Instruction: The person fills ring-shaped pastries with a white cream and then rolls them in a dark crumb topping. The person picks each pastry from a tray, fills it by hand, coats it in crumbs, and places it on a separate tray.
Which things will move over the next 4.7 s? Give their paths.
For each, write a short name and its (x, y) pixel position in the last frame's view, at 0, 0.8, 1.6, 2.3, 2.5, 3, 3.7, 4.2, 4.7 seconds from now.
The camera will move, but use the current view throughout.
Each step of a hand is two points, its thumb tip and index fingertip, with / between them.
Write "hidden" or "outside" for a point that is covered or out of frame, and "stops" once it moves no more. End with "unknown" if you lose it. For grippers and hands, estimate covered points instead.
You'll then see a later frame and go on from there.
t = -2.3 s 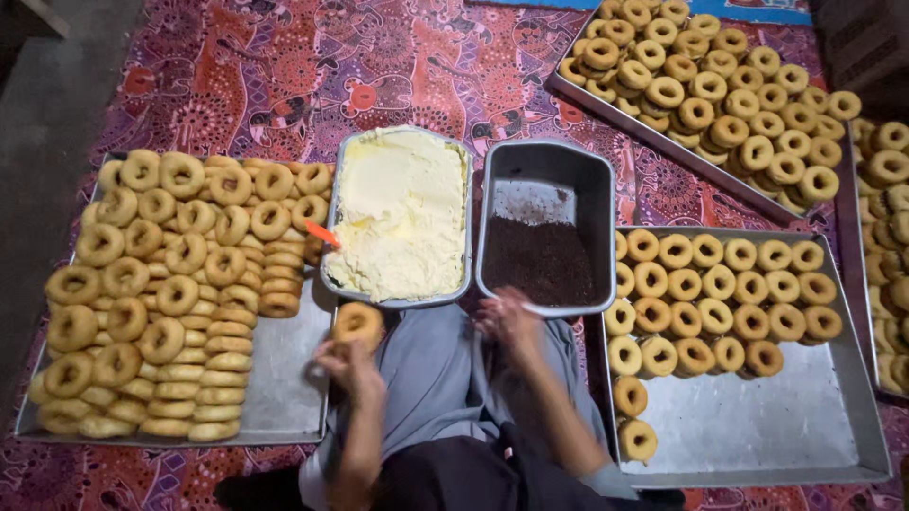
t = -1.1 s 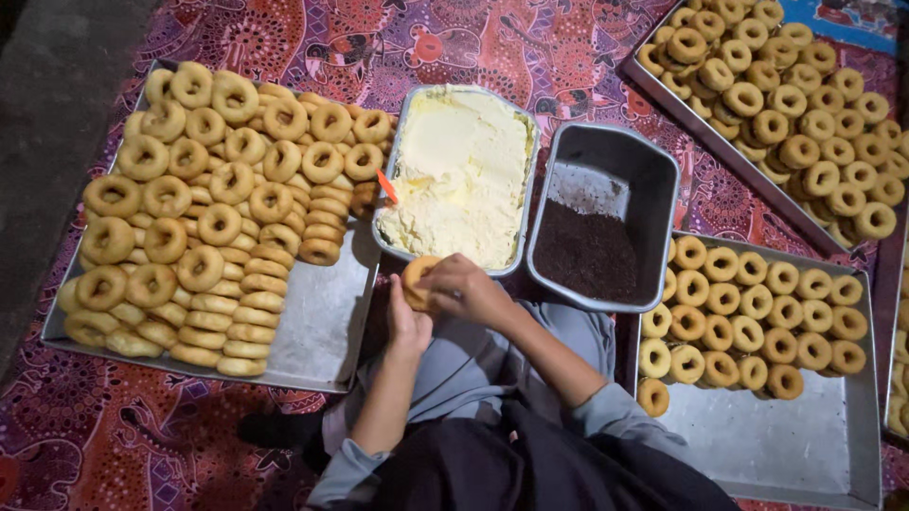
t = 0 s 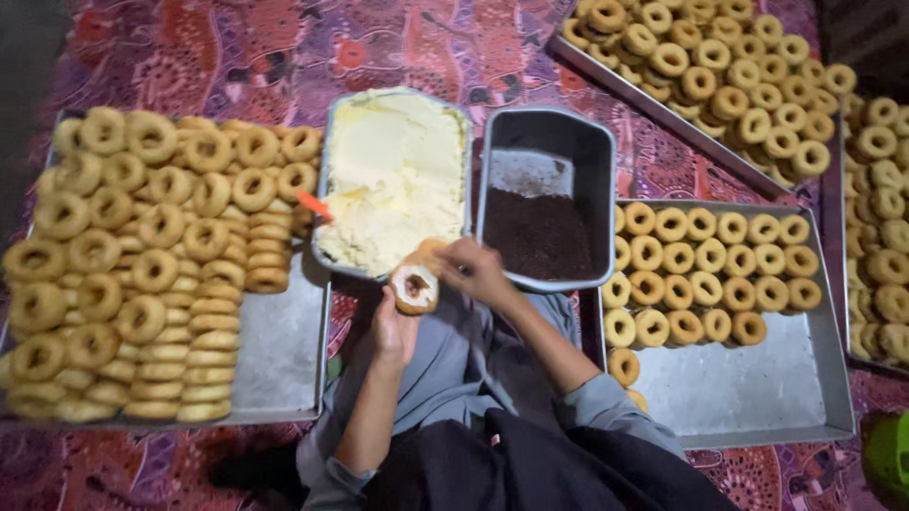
golden ring doughnut: (430, 257) (545, 229) (652, 359) (650, 367) stops
golden ring doughnut: (413, 288) (522, 245) hidden hidden hidden hidden hidden hidden hidden
golden ring doughnut: hidden hidden hidden (352, 317) (406, 309) (397, 248) (397, 244) (373, 270) (433, 264)
golden ring doughnut: hidden hidden hidden (339, 333) (383, 349) (324, 342) (370, 298) (375, 299) (411, 291)
left hand: (385, 288)/(410, 270) (509, 235)/(521, 232) (317, 318)/(305, 320) (347, 329)/(312, 330) (358, 337)/(352, 333) (292, 346)/(317, 329) (339, 303)/(362, 282) (350, 300)/(367, 280) (388, 297)/(401, 276)
right hand: (453, 269)/(450, 254) (566, 240)/(567, 219) (661, 356)/(657, 350) (451, 315)/(449, 294) (402, 319)/(402, 298) (407, 259)/(400, 249) (403, 269)/(397, 257) (395, 284)/(385, 275) (431, 296)/(427, 278)

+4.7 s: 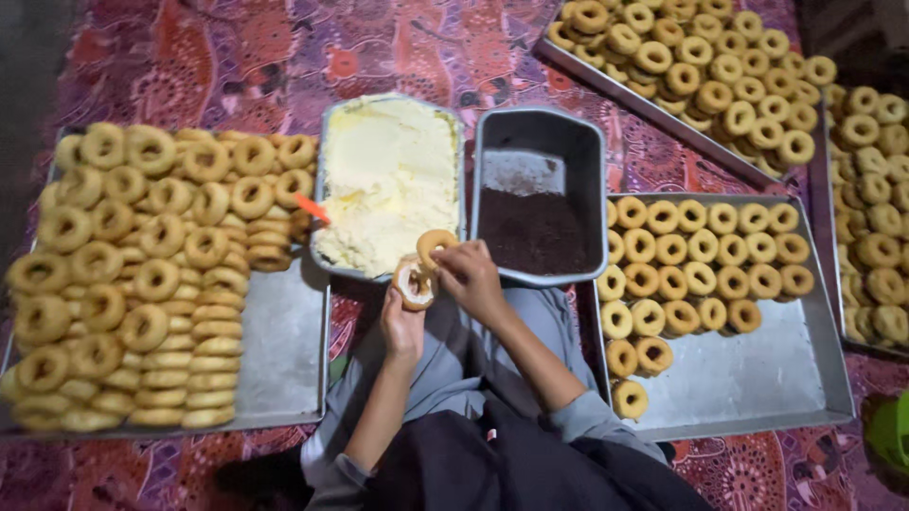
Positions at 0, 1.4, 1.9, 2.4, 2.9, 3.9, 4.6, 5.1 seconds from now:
golden ring doughnut: (436, 248) (547, 200) (695, 342) (653, 383) stops
golden ring doughnut: (415, 282) (522, 226) hidden hidden hidden hidden hidden hidden
golden ring doughnut: hidden hidden hidden hidden (280, 283) (476, 334) (372, 307) (414, 249)
golden ring doughnut: hidden hidden hidden hidden hidden (464, 350) (344, 299) (347, 301)
left hand: (392, 289)/(404, 268) (517, 220)/(532, 211) (472, 275)/(483, 277) (303, 299)/(299, 294) (278, 276)/(263, 293) (358, 315)/(339, 296) (348, 316)/(354, 313) (364, 293)/(354, 286)
right hand: (435, 283)/(430, 266) (557, 218)/(565, 203) (695, 342)/(690, 334) (651, 377)/(653, 359) (538, 285)/(542, 274) (471, 336)/(470, 312) (379, 322)/(380, 302) (422, 259)/(421, 241)

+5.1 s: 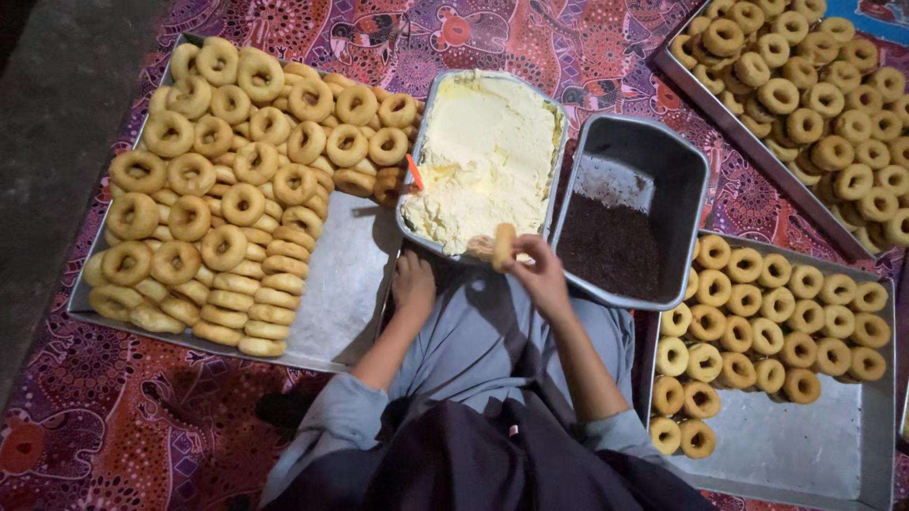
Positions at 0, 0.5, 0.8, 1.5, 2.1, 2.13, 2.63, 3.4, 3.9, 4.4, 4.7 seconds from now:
golden ring doughnut: (503, 247) (472, 222) (445, 251) (442, 268) (483, 244) (478, 249) (636, 250) (650, 235) (744, 406) (725, 411) (725, 411)
golden ring doughnut: (413, 279) (416, 282) (428, 278) (428, 282) (440, 271) (443, 271) (591, 212) (626, 250) hidden hidden hidden
orange-handled spatula: (415, 172) (415, 172) (415, 172) (415, 172) (415, 172) (415, 172) (415, 172) (415, 172) (415, 172) (415, 172) (463, 192)
left hand: (427, 274)/(419, 264) (383, 280)/(406, 266) (401, 271)/(423, 255) (407, 270)/(429, 255) (420, 275)/(436, 257) (425, 274)/(441, 256) (589, 225)/(584, 217) (606, 242)/(616, 240) (512, 287)/(513, 277) (431, 281)/(443, 270) (434, 274)/(453, 264)
right hand: (509, 260)/(512, 241) (472, 240)/(467, 225) (458, 271)/(451, 251) (461, 272)/(459, 254) (481, 261)/(480, 246) (483, 266)/(480, 250) (635, 254)/(636, 250) (672, 251)/(674, 241) (752, 409)/(751, 408) (600, 289)/(626, 274) (400, 204)/(402, 177)

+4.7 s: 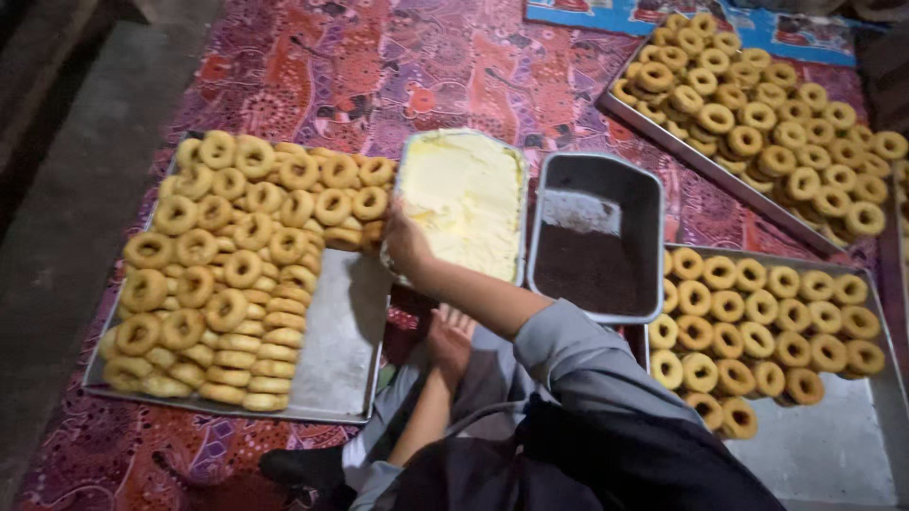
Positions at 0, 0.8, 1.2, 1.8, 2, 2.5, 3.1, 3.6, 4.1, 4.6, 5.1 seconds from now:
orange-handled spatula: (445, 229) (551, 253) (543, 306) (460, 318) (509, 296) (479, 277) (466, 200) (411, 186) stops
golden ring doughnut: hidden hidden hidden hidden hidden hidden hidden hidden (331, 315) (430, 344) (435, 243)
golden ring doughnut: hidden hidden hidden hidden hidden hidden hidden hidden (375, 311) (432, 361) (403, 312)
left hand: (432, 307)/(449, 296) (421, 300)/(446, 291) (408, 297)/(446, 285) (400, 303)/(448, 281) (404, 300)/(458, 283) (410, 306)/(452, 294) (369, 226)/(340, 204) (362, 224)/(328, 211) (361, 316)/(345, 305) (394, 349)/(407, 338) (371, 308)/(398, 308)
right hand: (392, 243)/(392, 220) (565, 267)/(556, 248) (552, 319)/(547, 303) (478, 334)/(468, 328) (514, 312)/(504, 284) (494, 317)/(488, 289) (471, 200)/(474, 194) (439, 189)/(448, 158) (458, 306)/(451, 294) (456, 329)/(449, 324) (424, 273)/(424, 264)

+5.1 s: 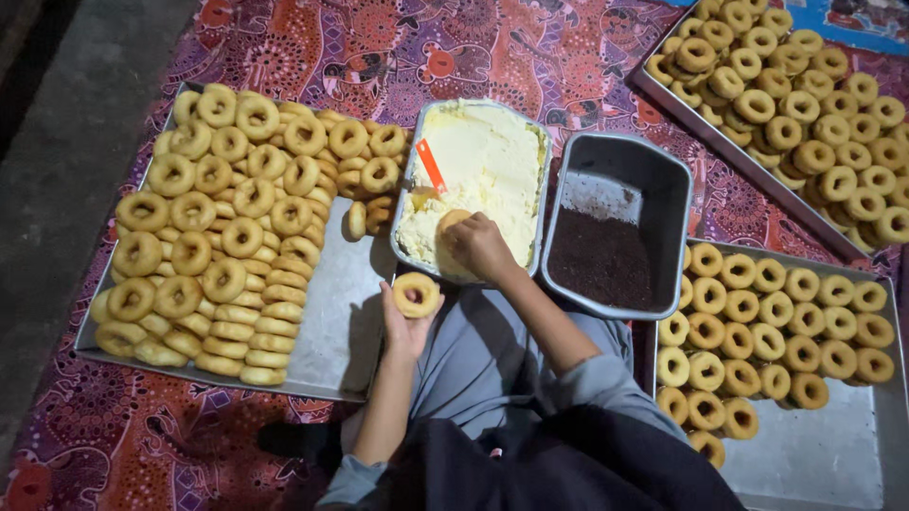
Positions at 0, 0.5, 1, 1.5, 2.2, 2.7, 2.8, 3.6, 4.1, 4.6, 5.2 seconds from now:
golden ring doughnut: (454, 229) (429, 267) (474, 262) (587, 257) (596, 238) (789, 342) (847, 384) (829, 383) (802, 384) stops
golden ring doughnut: (415, 295) (415, 292) (437, 284) (550, 271) (585, 255) hidden hidden hidden hidden hidden hidden
golden ring doughnut: hidden hidden hidden hidden hidden hidden hidden hidden hidden (428, 330) (427, 299)
golden ring doughnut: hidden hidden hidden hidden hidden hidden hidden hidden hidden (422, 347) (407, 305)
left hand: (382, 289)/(410, 291) (392, 289)/(413, 273) (410, 285)/(432, 265) (534, 265)/(545, 257) (577, 246)/(589, 238) (582, 267)/(577, 248) (523, 277)/(519, 263) (288, 361)/(262, 367) (284, 351)/(248, 361) (442, 351)/(408, 332) (394, 299)/(389, 293)
right hand: (441, 260)/(442, 250) (436, 277)/(435, 263) (463, 295)/(466, 278) (588, 262)/(593, 251) (632, 248)/(649, 234) (798, 358)/(805, 346) (862, 386)/(863, 383) (835, 358)/(886, 374) (617, 311)/(630, 301) (461, 327)/(455, 321) (429, 331)/(428, 302)

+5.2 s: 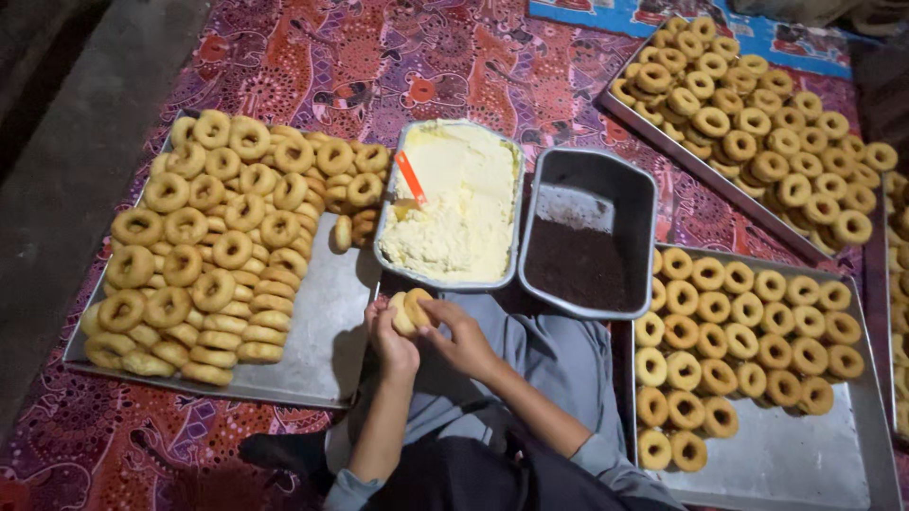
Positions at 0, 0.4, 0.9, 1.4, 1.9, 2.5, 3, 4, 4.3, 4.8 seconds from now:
golden ring doughnut: (420, 307) (418, 228) (386, 268) (459, 255) (599, 266) (621, 226) (608, 226) (875, 392) (866, 377) (843, 375)
golden ring doughnut: (402, 315) (395, 298) (395, 300) (420, 286) (538, 262) (534, 260) (535, 264) (831, 406) hidden hidden
left hand: (390, 309)/(385, 305) (363, 294)/(384, 285) (375, 290)/(397, 277) (396, 289)/(413, 274) (538, 265)/(533, 272) (517, 257)/(531, 251) (524, 260)/(537, 254) (358, 311)/(315, 312) (329, 348)/(276, 355) (258, 339)/(196, 348)
right hand: (423, 335)/(422, 308) (421, 272)/(417, 254) (415, 294)/(411, 281) (454, 291)/(453, 271) (582, 282)/(587, 276) (588, 257)/(593, 247) (579, 262)/(581, 248) (868, 398)/(865, 398) (854, 370)/(843, 368) (734, 365)/(769, 365)

